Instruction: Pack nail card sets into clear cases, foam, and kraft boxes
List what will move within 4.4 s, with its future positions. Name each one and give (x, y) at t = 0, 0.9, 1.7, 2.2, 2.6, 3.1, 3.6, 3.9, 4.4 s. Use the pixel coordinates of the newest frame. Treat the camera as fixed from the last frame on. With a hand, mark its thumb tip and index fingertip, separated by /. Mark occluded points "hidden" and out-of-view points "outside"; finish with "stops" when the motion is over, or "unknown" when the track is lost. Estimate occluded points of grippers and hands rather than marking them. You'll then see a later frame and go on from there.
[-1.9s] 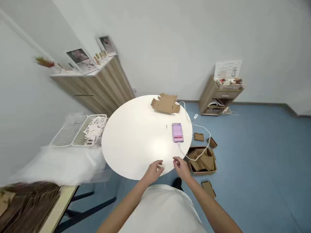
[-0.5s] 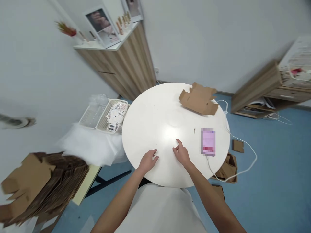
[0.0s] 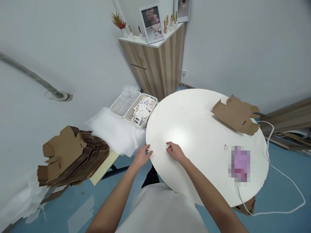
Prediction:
white card of dark press-on nails: hidden hidden hidden (134, 120) (134, 125) (151, 148) (160, 157) (161, 159) (171, 166)
left hand: (152, 151)/(151, 146) (141, 114)/(140, 108) (136, 116)/(136, 109) (132, 118)/(132, 113) (130, 124)/(133, 124) (146, 143)/(150, 142) (155, 156)/(158, 151) (156, 157)/(159, 154) (163, 170)/(169, 159)
right hand: (169, 149)/(166, 144) (142, 114)/(145, 110) (139, 117)/(142, 111) (137, 120)/(137, 114) (138, 123)/(137, 122) (152, 155)/(157, 141) (161, 165)/(169, 152) (160, 171)/(170, 157) (168, 178)/(181, 166)

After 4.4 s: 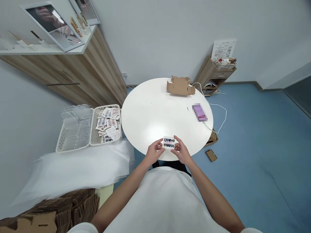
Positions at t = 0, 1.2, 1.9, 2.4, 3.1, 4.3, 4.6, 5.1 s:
white card of dark press-on nails: (169, 142) (155, 134) (138, 132) stops
left hand: (165, 149)/(164, 139) (156, 140)/(150, 133) (136, 137)/(134, 130) (136, 138)/(133, 131) (135, 137)/(133, 130) (125, 163)/(123, 158) (94, 160)/(93, 154) (69, 141)/(64, 136)
right hand: (172, 151)/(175, 137) (161, 138)/(157, 128) (141, 136)/(141, 127) (140, 138)/(141, 129) (139, 137)/(140, 128) (134, 148)/(134, 147) (110, 145)/(112, 143) (81, 131)/(82, 128)

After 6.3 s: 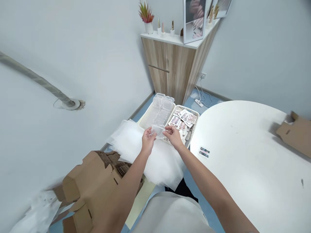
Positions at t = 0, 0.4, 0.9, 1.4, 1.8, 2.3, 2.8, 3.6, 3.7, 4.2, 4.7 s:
clear hinged plastic case: (158, 131) (183, 202) outside outside outside outside outside outside outside outside outside
left hand: (156, 133)/(152, 128) (177, 188)/(174, 173) outside/(234, 206) outside/(263, 220) (283, 219)/(267, 204) outside/(275, 216) (284, 224)/(271, 212) outside/(288, 213) outside/(292, 215) outside/(305, 222) outside/(275, 211)
right hand: (164, 133)/(165, 128) (192, 183)/(191, 177) outside/(271, 226) outside/(303, 232) outside/(300, 231) outside/(303, 219) outside/(301, 224) outside outside outside outside/(301, 220)

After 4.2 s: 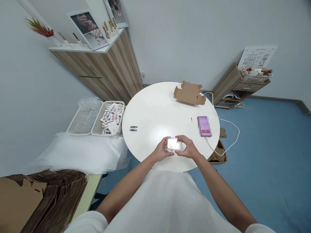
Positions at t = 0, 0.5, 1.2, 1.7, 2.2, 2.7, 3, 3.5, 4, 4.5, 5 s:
clear hinged plastic case: (174, 144) (175, 143) (169, 143) (169, 141) (169, 138) (169, 135) stops
left hand: (175, 154)/(173, 138) (171, 151)/(169, 142) (167, 149)/(164, 142) (167, 149)/(164, 143) (165, 151)/(164, 143) (165, 148)/(165, 140) (165, 148)/(164, 140) (159, 153)/(157, 146) (140, 155)/(141, 150) (116, 147)/(118, 143) (129, 136)/(130, 128)
right hand: (177, 150)/(178, 141) (180, 137)/(177, 139) (175, 151)/(175, 145) (173, 152)/(172, 146) (174, 150)/(172, 146) (173, 146)/(173, 140) (173, 147)/(173, 141) (175, 148)/(178, 141) (157, 144)/(158, 139) (126, 145)/(127, 141) (135, 135)/(140, 128)

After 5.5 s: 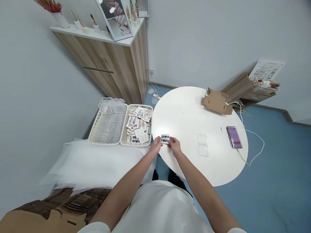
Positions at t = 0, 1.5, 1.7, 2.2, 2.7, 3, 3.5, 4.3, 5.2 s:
white card of dark press-on nails: (165, 139) (203, 150) (202, 149) (202, 151) (207, 154) (208, 158) (205, 158) (198, 162) (186, 152)
clear hinged plastic case: (203, 145) (203, 145) (203, 145) (203, 146) (209, 150) (210, 154) (207, 158) (199, 162) (187, 152)
left hand: (162, 145)/(159, 136) (200, 156)/(198, 145) (198, 155)/(197, 144) (199, 153)/(197, 149) (204, 157)/(199, 151) (206, 160)/(201, 154) (199, 160)/(195, 155) (192, 164)/(190, 159) (182, 158)/(180, 152)
right hand: (169, 141)/(169, 138) (207, 156)/(205, 146) (207, 156)/(205, 147) (208, 156)/(205, 148) (216, 154)/(212, 149) (214, 148)/(210, 146) (216, 156)/(210, 152) (206, 167)/(204, 161) (192, 157)/(191, 150)

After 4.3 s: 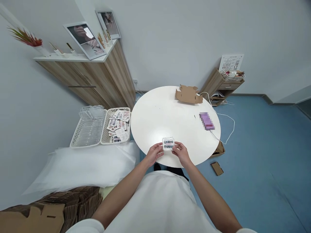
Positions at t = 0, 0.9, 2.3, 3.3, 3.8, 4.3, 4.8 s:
white card of dark press-on nails: (168, 144) (159, 139) (140, 130) stops
clear hinged plastic case: (168, 144) (159, 139) (140, 130) stops
left hand: (162, 147)/(163, 144) (156, 145)/(155, 141) (140, 139)/(135, 132) (137, 160)/(134, 156) (121, 178)/(116, 175) (118, 179)/(111, 172) (115, 181)/(113, 174)
right hand: (174, 147)/(174, 143) (164, 142)/(164, 137) (142, 135)/(146, 128) (141, 154)/(139, 148) (119, 157)/(117, 146) (111, 157)/(119, 145) (107, 151)/(109, 150)

